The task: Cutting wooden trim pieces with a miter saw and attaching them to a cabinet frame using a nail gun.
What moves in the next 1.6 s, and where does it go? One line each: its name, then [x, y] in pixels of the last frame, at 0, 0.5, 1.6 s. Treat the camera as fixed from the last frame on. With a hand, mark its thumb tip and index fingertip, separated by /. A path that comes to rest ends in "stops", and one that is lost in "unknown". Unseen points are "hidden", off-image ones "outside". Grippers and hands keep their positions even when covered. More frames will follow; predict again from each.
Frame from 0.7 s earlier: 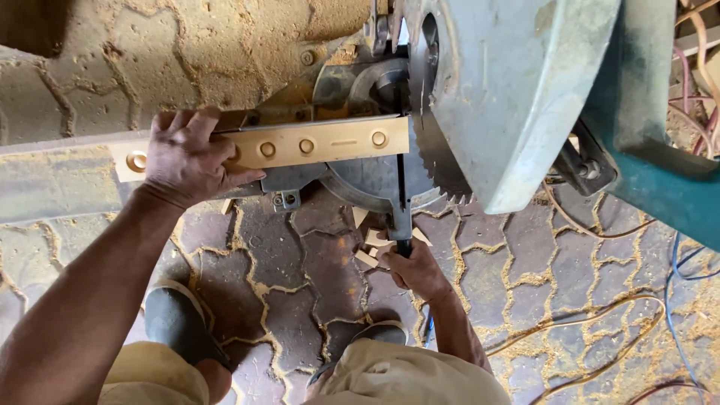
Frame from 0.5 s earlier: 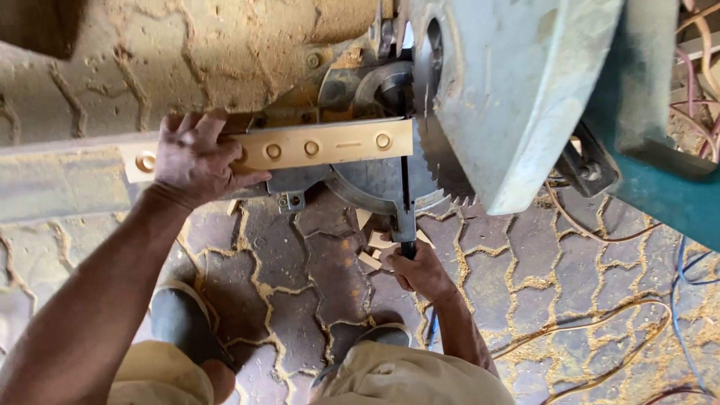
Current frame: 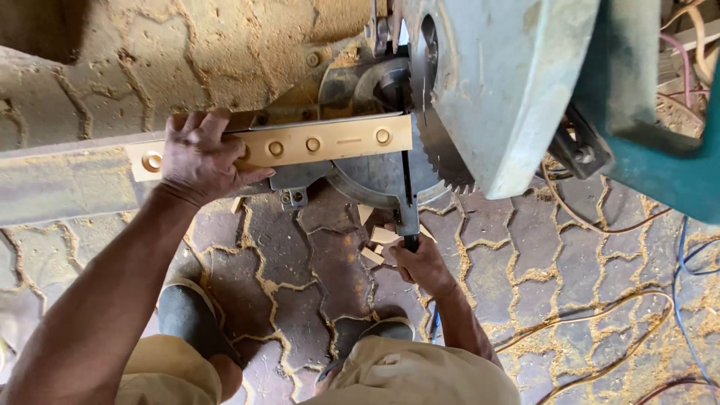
left hand: [268, 181]/[230, 162] [271, 181]/[237, 161] [215, 176]/[173, 164]
right hand: [392, 250]/[388, 230] [390, 246]/[388, 235] [409, 150]/[430, 152]

